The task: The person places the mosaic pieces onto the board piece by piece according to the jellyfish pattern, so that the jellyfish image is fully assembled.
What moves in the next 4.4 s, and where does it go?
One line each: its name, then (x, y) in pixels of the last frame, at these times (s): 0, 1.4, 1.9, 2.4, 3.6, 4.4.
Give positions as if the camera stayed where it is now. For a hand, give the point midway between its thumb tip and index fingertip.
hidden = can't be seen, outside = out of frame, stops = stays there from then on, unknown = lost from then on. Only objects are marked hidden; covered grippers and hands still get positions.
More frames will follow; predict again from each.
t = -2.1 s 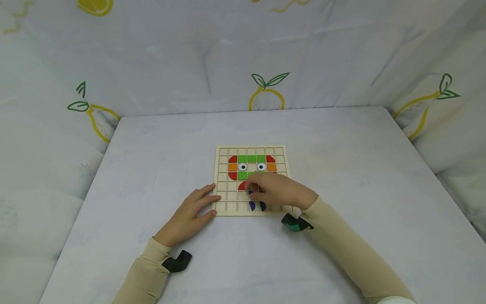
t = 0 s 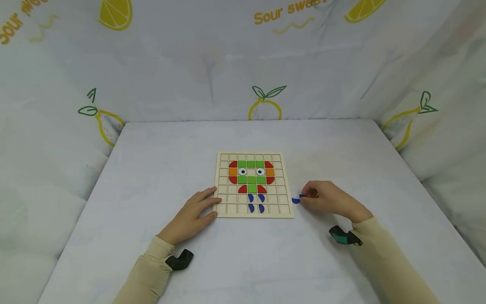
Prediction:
blue half-circle mosaic piece: (302, 196) (268, 174) (250, 180) (242, 196) stops
right hand: (309, 201) (273, 174) (254, 179) (245, 194) (247, 182) (292, 178)

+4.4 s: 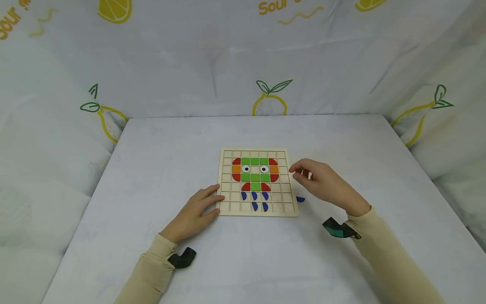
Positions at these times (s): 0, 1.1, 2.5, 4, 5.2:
blue half-circle mosaic piece: (301, 199) (300, 200) (295, 181) (261, 175) (246, 205)
right hand: (297, 176) (308, 198) (301, 184) (265, 177) (250, 202)

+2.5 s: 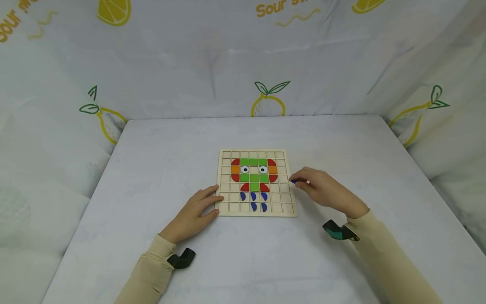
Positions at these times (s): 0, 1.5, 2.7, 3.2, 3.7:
blue half-circle mosaic piece: (294, 181) (259, 175) (245, 205) (243, 208) hidden
right hand: (299, 184) (264, 177) (249, 203) (246, 205) unknown

